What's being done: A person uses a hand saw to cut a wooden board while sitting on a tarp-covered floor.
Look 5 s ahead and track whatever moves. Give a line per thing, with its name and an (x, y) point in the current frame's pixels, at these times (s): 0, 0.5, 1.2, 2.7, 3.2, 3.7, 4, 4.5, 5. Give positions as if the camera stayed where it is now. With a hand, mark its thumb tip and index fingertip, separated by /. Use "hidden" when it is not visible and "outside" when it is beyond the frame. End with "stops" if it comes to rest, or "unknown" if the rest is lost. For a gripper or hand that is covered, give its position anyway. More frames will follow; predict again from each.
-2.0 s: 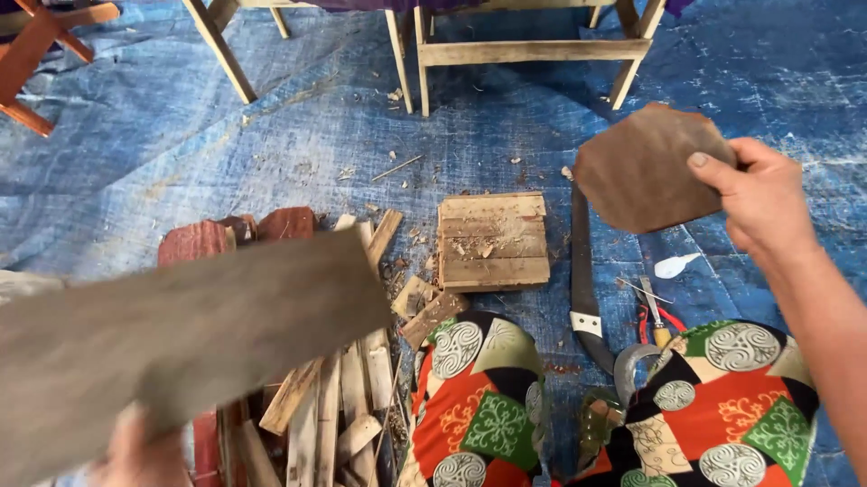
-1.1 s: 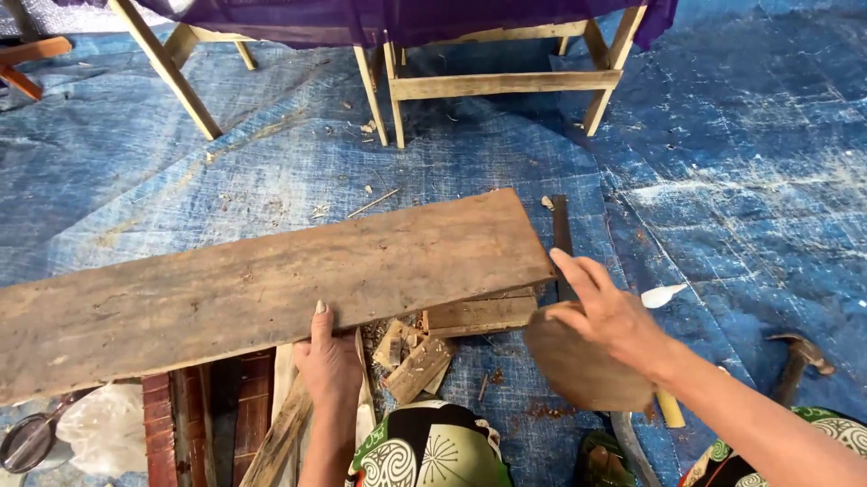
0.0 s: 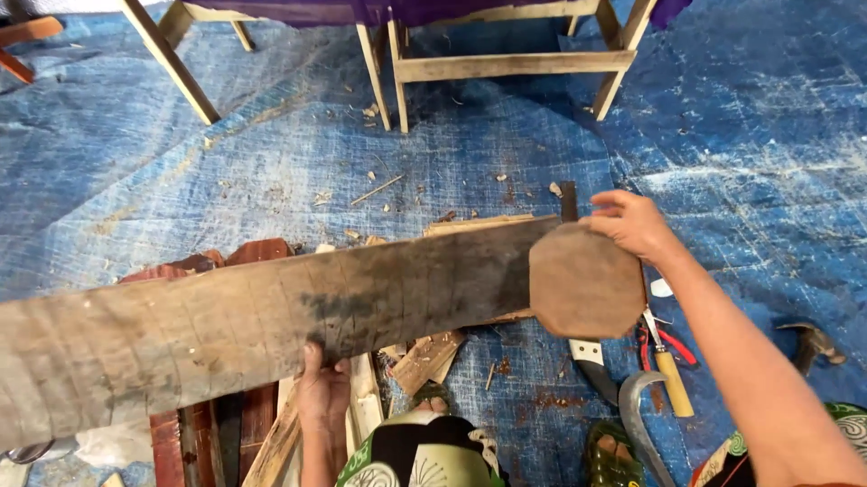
long weathered wooden board: (264, 322) (348, 288) (334, 311) (340, 326) (338, 327) (343, 325) stops
octagonal brown wood piece: (585, 281) (599, 284) (541, 273) (513, 265) (526, 258) (520, 263) stops
left hand: (310, 345)/(318, 338) (335, 324)/(347, 322) (336, 334)/(342, 330) (331, 351)/(340, 348) (337, 351)/(341, 349) (335, 348)/(343, 347) (332, 349)/(342, 347) (420, 349)/(413, 352) (477, 276)/(467, 277)
right hand: (582, 234)/(590, 203) (631, 246)/(634, 254) (589, 269)/(587, 268) (535, 217)/(541, 203) (494, 284)/(518, 258) stops

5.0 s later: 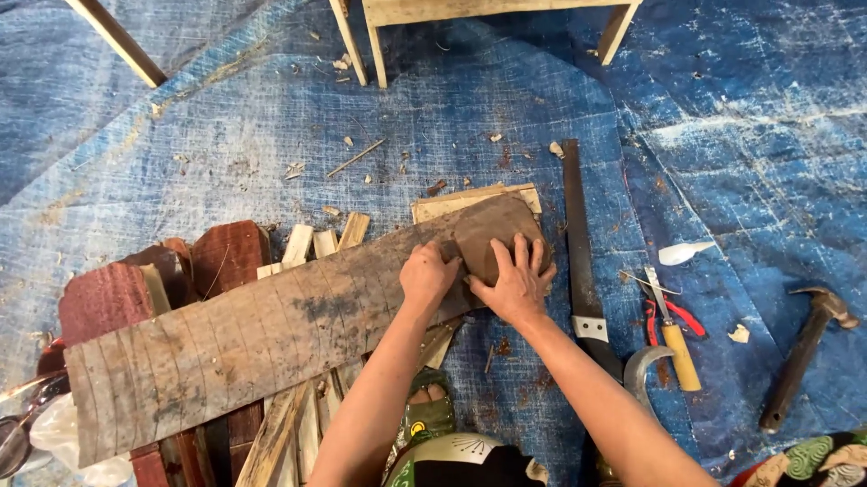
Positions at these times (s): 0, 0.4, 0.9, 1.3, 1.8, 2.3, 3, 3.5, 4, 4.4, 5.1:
octagonal brown wood piece: (499, 241) (541, 287) (528, 404) (528, 413) (528, 413) (528, 413) (528, 413) (528, 413) (528, 413) (528, 413) (539, 413)
hand saw with black handle: (580, 260) (580, 260) (580, 260) (580, 260) (615, 250) (471, 269) (470, 279) (475, 277) (480, 277) (481, 274) (469, 296)
left hand: (452, 260)/(442, 262) (457, 265)/(444, 265) (463, 260)/(448, 263) (457, 265)/(444, 265) (455, 270)/(443, 271) (454, 267)/(443, 266) (454, 269)/(442, 266) (455, 268)/(445, 270) (460, 284)/(448, 289) (474, 408)/(459, 382) (501, 406)/(492, 386)
right hand: (465, 276)/(494, 243) (510, 317)/(543, 280) (565, 412)/(568, 382) (594, 368)/(608, 341) (595, 337)/(609, 333) (510, 383)/(517, 362) (509, 392)/(513, 372) (503, 393)/(510, 373) (500, 392)/(508, 369) (502, 387)/(513, 368) (505, 393)/(515, 380)

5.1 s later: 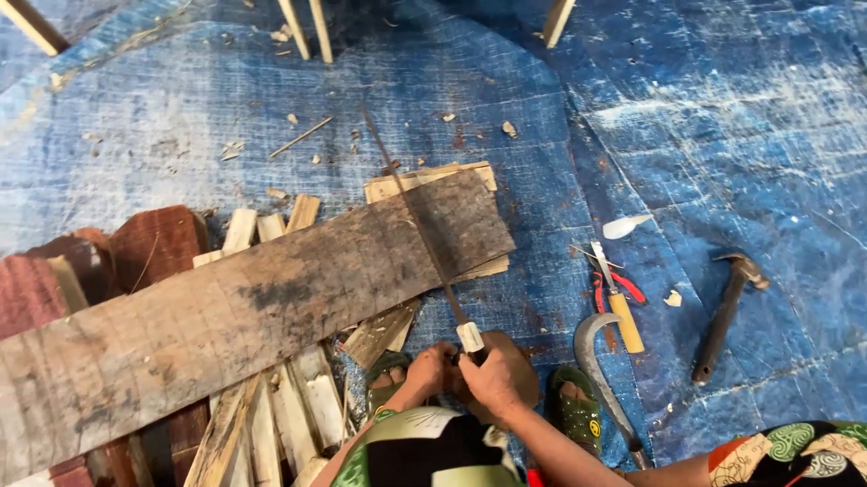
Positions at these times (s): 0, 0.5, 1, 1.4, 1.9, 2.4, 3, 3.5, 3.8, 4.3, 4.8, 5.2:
long weathered wooden board: (244, 311) (244, 311) (244, 311) (244, 311) (257, 302) (257, 289) (261, 282) stops
octagonal brown wood piece: (496, 376) (504, 385) (389, 348) outside hidden hidden hidden hidden hidden hidden hidden hidden
hand saw with black handle: (428, 250) (431, 253) (425, 246) (466, 230) (418, 250) (429, 236) (432, 240) (432, 240) (432, 241) (433, 240) (438, 249) (439, 247)
left hand: (460, 372)/(451, 355) (466, 385)/(464, 378) (372, 365)/(360, 360) outside/(230, 486) (300, 323)/(341, 327) (305, 299)/(318, 295) (351, 309)/(359, 323) (410, 228)/(395, 199) stops
right hand: (464, 358)/(472, 346) (465, 357)/(476, 350) (458, 350)/(466, 332) (447, 348)/(458, 332) (451, 352)/(458, 340) (460, 344)/(467, 324) (461, 341)/(469, 327) (463, 347)/(468, 328) (461, 347)/(466, 326) (462, 343)/(467, 324) (464, 349)/(466, 327) (466, 353)/(470, 333)

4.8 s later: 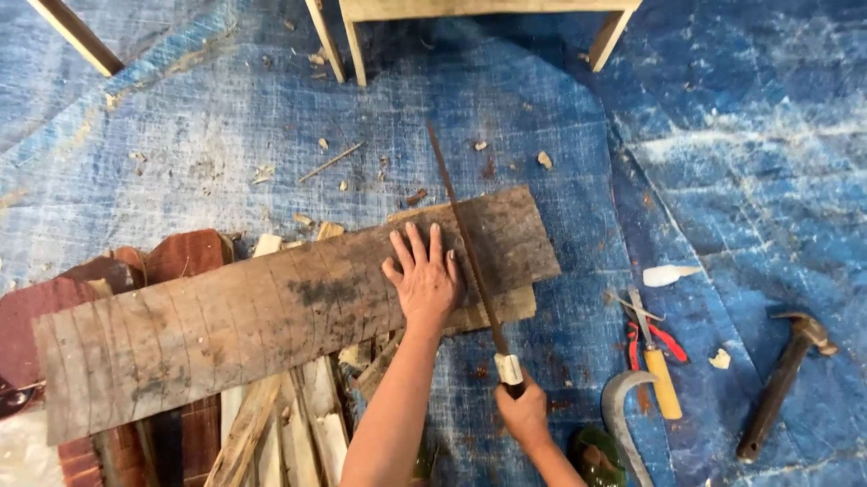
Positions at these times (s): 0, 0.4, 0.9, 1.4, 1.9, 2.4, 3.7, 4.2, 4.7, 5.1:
hand saw with black handle: (477, 276) (477, 274) (470, 265) (473, 260) (482, 274) (474, 271) (478, 276) (471, 265) (463, 244) (467, 258)
left hand: (448, 252)/(430, 224) (450, 254)/(431, 225) (449, 255)/(430, 226) (449, 256)/(430, 227) (461, 271)/(432, 230) (414, 316)/(426, 249) (419, 301)/(429, 234) (407, 295)/(427, 234) (412, 297)/(428, 234) (408, 290)/(428, 232)
right hand: (500, 386)/(502, 361) (502, 390)/(506, 368) (501, 380)/(505, 362) (501, 381)/(505, 360) (511, 391)/(518, 370) (502, 382)/(505, 366) (508, 380)/(523, 350) (496, 368)/(504, 348) (492, 349)/(501, 327) (491, 360)/(506, 333)

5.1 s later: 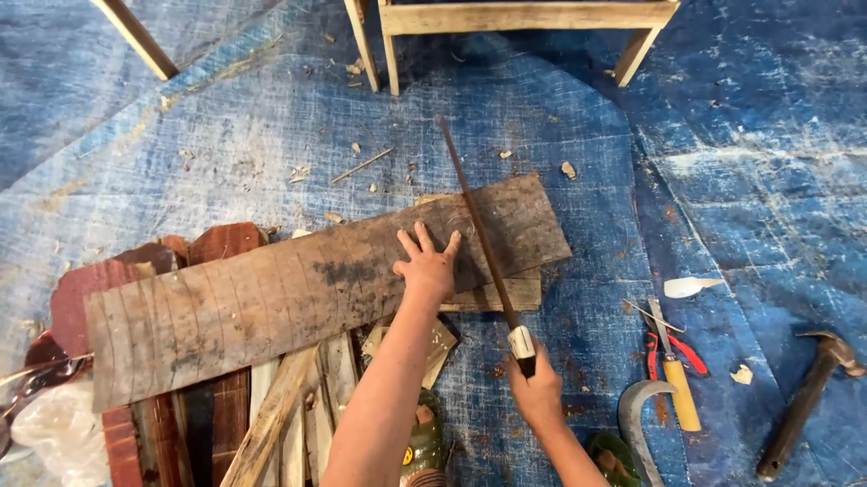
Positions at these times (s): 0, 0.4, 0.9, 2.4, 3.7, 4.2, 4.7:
hand saw with black handle: (489, 257) (495, 261) (495, 274) (497, 283) (494, 267) (508, 285) (507, 291)
right hand: (509, 357)/(525, 332) (508, 366)/(524, 343) (510, 377)/(526, 357) (514, 387)/(529, 369) (513, 364)/(520, 361) (527, 387)/(537, 376) (524, 398)/(540, 382)

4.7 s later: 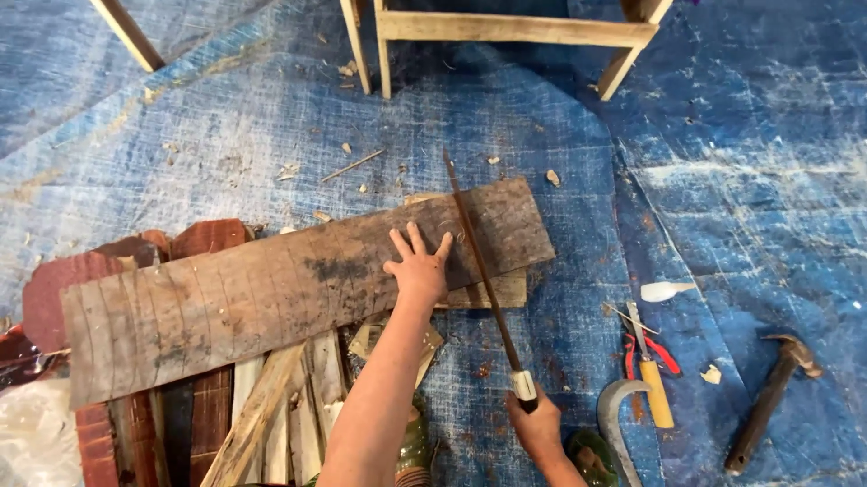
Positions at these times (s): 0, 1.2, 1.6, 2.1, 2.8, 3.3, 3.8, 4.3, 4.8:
hand saw with black handle: (492, 295) (475, 260) (492, 284) (493, 291) (473, 245) (479, 258) (550, 272) (569, 304) (544, 289)
left hand: (428, 286)/(442, 238) (435, 292)/(440, 235) (425, 277)/(447, 235) (427, 275)/(447, 233) (426, 285)/(443, 233) (436, 292)/(447, 233) (438, 275)/(447, 231) (470, 258)/(457, 239) (459, 276)/(455, 264)
right hand: (507, 400)/(523, 385) (493, 351)/(506, 347) (507, 394)/(515, 384) (507, 402)/(515, 389) (490, 345)/(501, 331) (500, 358)/(510, 354) (563, 393)/(557, 385) (585, 438)/(584, 427) (558, 405)/(561, 409)

